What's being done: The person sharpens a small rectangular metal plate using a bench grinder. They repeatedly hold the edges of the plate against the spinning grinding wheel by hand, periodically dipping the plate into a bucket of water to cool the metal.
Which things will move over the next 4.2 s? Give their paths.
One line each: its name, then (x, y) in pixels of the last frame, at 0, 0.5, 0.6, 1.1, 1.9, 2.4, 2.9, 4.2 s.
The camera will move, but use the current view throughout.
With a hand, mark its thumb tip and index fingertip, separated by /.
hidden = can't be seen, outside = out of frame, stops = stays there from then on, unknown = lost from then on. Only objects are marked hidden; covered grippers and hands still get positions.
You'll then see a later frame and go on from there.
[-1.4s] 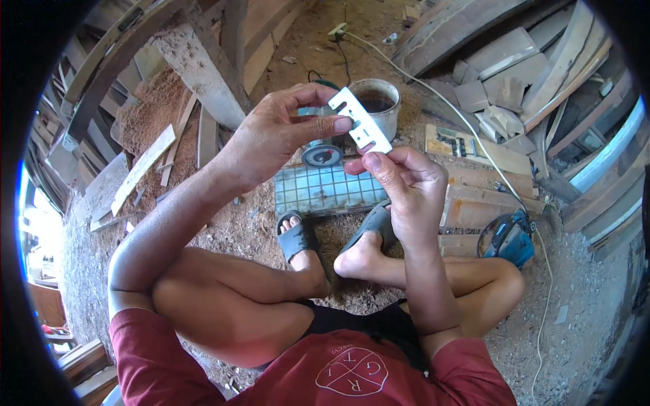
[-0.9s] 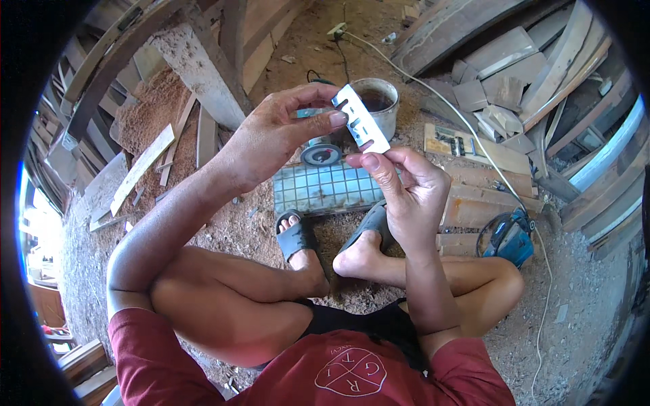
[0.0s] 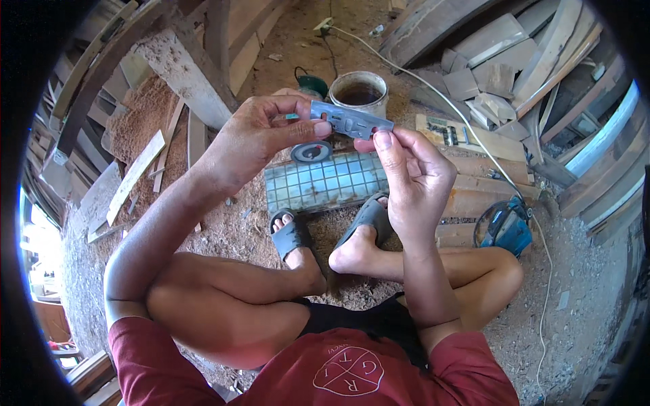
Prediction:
slotted rectangular metal plate: (351, 121) (346, 124) (345, 123) (346, 129) (339, 159) (327, 136) (321, 138) (440, 123)
left hand: (321, 128)/(316, 129) (318, 131)/(309, 140) (314, 128)/(314, 134) (318, 132)/(313, 138) (328, 149)/(316, 155) (313, 117)/(311, 128) (304, 129)/(309, 133) (237, 146)/(244, 150)
right hand: (376, 136)/(372, 131) (382, 124)/(365, 132) (381, 125)/(361, 133) (363, 141)/(359, 142) (349, 153)/(351, 158) (356, 157)/(358, 160) (337, 149)/(336, 150) (441, 126)/(439, 119)

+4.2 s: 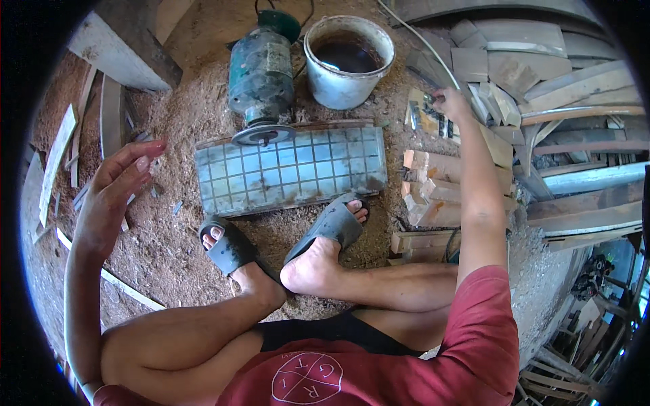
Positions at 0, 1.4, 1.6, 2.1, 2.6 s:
slotted rectangular metal plate: (433, 98) hidden hidden (523, 384) (523, 384)
slotted rectangular metal plate: (431, 113) (349, 195) (357, 186) (349, 180) (342, 191)
left hand: (142, 158)/(159, 150) outside/(371, 381) outside outside outside
right hand: (434, 104)/(433, 93) outside/(400, 359) outside/(393, 366) outside/(377, 392) outside/(368, 405)

